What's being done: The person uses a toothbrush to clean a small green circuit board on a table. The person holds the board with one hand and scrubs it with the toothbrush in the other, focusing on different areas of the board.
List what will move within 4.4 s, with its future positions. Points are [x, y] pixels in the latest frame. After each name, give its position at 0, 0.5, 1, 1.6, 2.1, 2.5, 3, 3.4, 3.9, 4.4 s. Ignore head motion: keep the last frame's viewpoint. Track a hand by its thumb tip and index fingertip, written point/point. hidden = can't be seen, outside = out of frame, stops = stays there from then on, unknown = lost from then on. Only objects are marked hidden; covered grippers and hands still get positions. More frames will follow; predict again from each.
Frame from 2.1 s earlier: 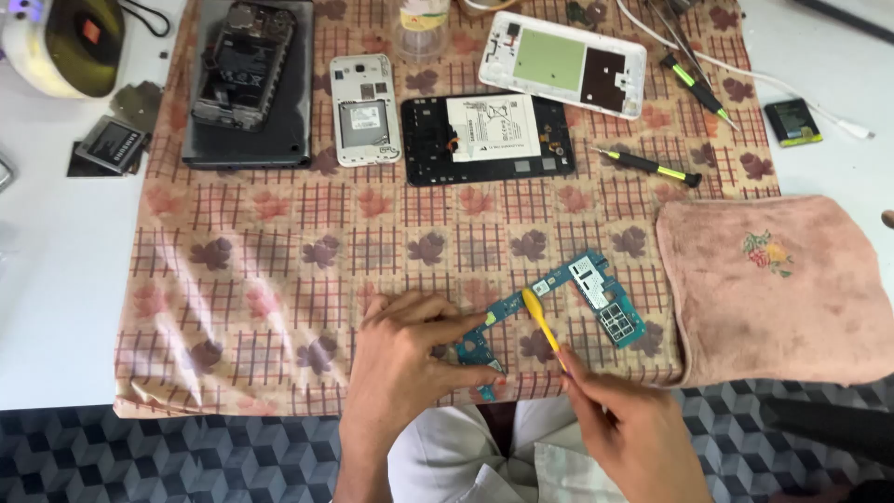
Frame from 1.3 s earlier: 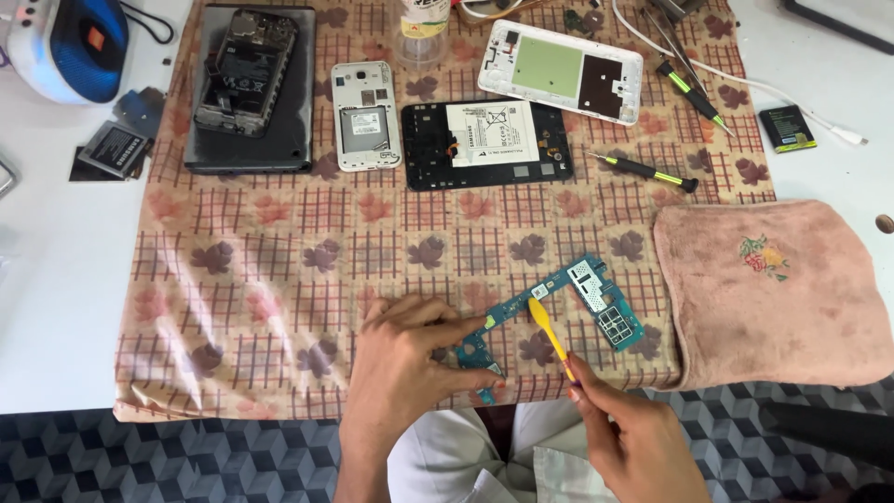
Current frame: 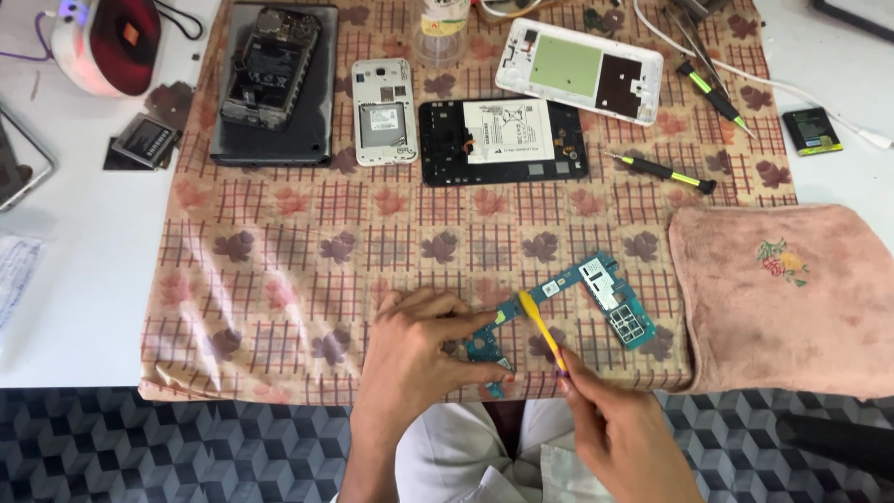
yellow and purple toothbrush: [559, 359] [547, 368] [542, 352] [553, 363] [564, 346] [577, 350] [575, 350] [554, 348] [586, 306] [554, 283]
green circuit board: [545, 292] [543, 294] [544, 293] [543, 295] [546, 290] [544, 289] [544, 289] [546, 288] [542, 289] [516, 303]
right hand: [571, 396]/[563, 352] [559, 399]/[553, 353] [561, 400]/[554, 361] [561, 394]/[553, 345] [573, 385]/[565, 347] [577, 375]/[576, 329] [589, 386]/[584, 343] [550, 355]/[547, 323] [538, 319]/[551, 304] [528, 305]/[541, 296]

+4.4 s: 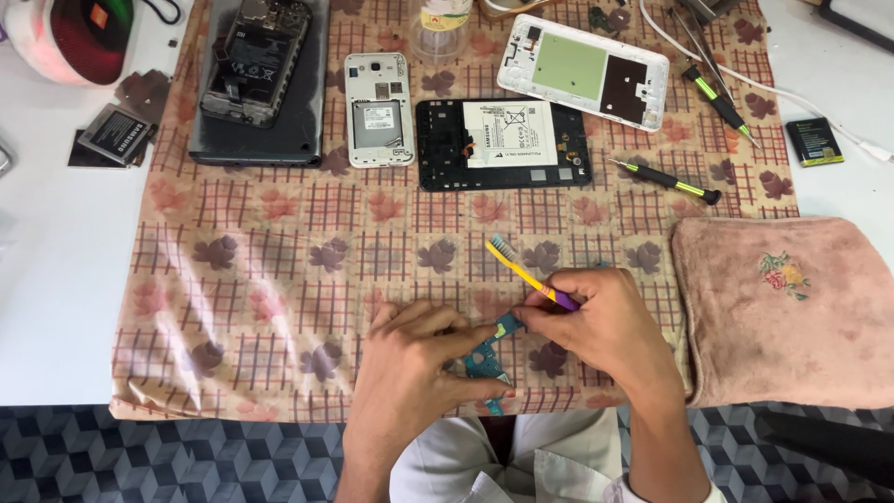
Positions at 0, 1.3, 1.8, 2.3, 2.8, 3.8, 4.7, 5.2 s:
yellow and purple toothbrush: [555, 295] [555, 289] [561, 298] [551, 396] [557, 385] [587, 345] [569, 357] [577, 357]
green circuit board: [517, 319] [516, 322] [544, 314] [551, 307] [546, 300] stops
right hand: [527, 318]/[541, 308] [526, 320]/[542, 318] [569, 305]/[547, 289] [556, 427]/[545, 391] [559, 406]/[556, 374] [597, 385]/[583, 335] [582, 394]/[571, 347] [584, 386]/[575, 345]

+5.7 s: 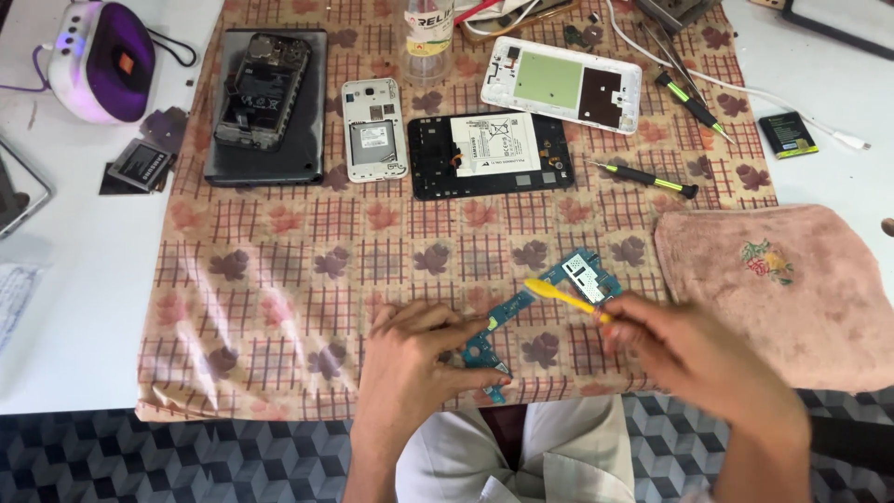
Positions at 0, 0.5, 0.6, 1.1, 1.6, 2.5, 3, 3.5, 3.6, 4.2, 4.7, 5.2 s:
yellow and purple toothbrush: [601, 314] [597, 257] [604, 249] [586, 255] [605, 242] [589, 280] [616, 261] [574, 213] [558, 206] [558, 226] [569, 258] [563, 266]
green circuit board: [531, 292] [532, 288] [531, 286] [532, 288] [532, 284] [531, 289] [529, 285] [497, 213] [497, 211] [488, 234] stops
left hand: [496, 386]/[479, 329] [497, 382]/[477, 325] [497, 382]/[477, 325] [498, 382]/[478, 327] [494, 382]/[474, 325] [496, 386]/[475, 330] [508, 411]/[479, 327] [490, 317]/[446, 247] [487, 312]/[445, 247] [501, 378]/[450, 259] [516, 380]/[470, 265] [520, 374]/[473, 269]
right hand: [611, 339]/[597, 327] [603, 266]/[587, 262] [612, 266]/[588, 260] [603, 261]/[577, 258] [611, 253]/[587, 255] [611, 284]/[588, 277] [639, 273]/[604, 259] [596, 231]/[567, 207] [583, 217]/[559, 200] [582, 245]/[563, 222] [574, 277]/[568, 276] [567, 289]/[570, 286]

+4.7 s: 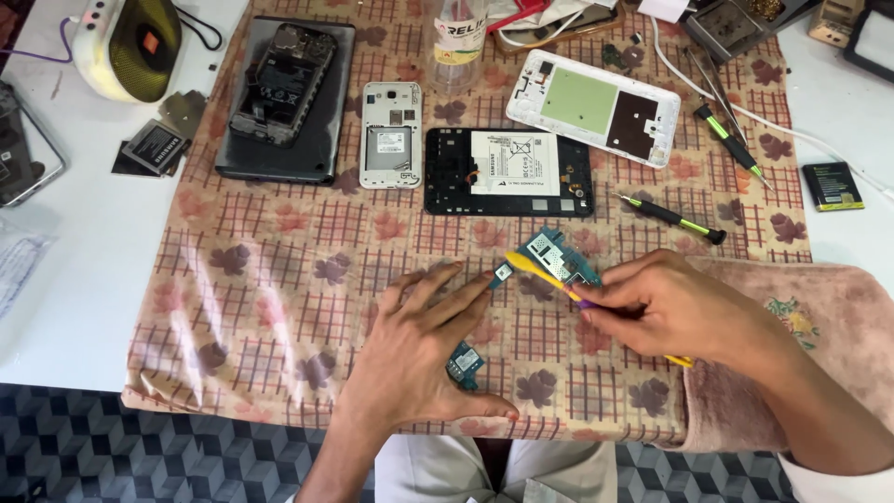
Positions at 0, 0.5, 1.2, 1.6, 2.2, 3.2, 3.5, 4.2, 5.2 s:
yellow and purple toothbrush: [581, 300] [573, 309] [579, 308] [584, 312] [593, 311] [577, 321] [576, 308] [583, 309] [566, 312]
left hand: [509, 425]/[476, 297] [514, 421]/[479, 302] [514, 417]/[478, 307] [512, 408]/[478, 302] [510, 402]/[478, 302] stops
right hand: [584, 321]/[578, 318] [574, 335]/[579, 331] [587, 335]/[587, 335] [585, 338]/[592, 340] [588, 338]/[593, 338] [570, 346]/[569, 338] [574, 333]/[574, 325] [577, 328]/[573, 327] [563, 332]/[553, 317]

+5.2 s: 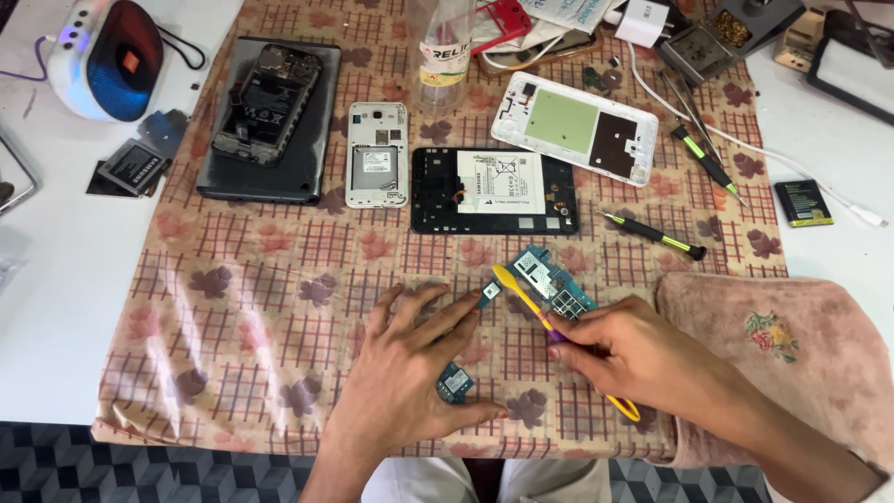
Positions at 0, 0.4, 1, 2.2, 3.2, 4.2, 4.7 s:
yellow and purple toothbrush: [553, 331] [553, 327] [554, 325] [573, 345] [574, 322] [554, 329] [562, 328]
right hand: [551, 352]/[541, 336] [558, 348]/[550, 332] [555, 347]/[537, 322] [579, 370]/[577, 368] [581, 356]/[568, 326] [567, 363]/[553, 328] [577, 359]/[572, 337]

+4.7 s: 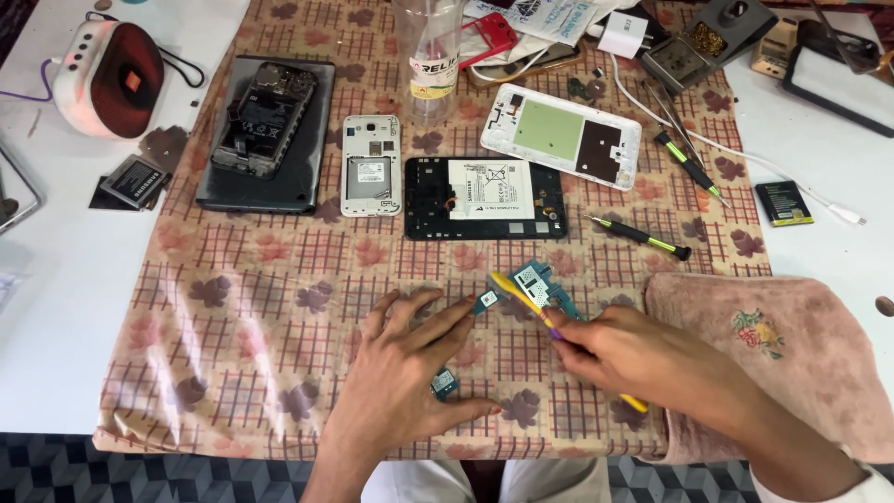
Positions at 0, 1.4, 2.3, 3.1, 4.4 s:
yellow and purple toothbrush: [553, 330] [584, 278] [606, 271] [615, 273] [605, 277]
left hand: [493, 416]/[462, 326] [434, 361]/[464, 324] [561, 375]/[500, 305] stops
right hand: [569, 360]/[563, 338] [617, 284]/[595, 290] [632, 287]/[608, 277] [628, 286]/[605, 291] [619, 290]/[599, 290]

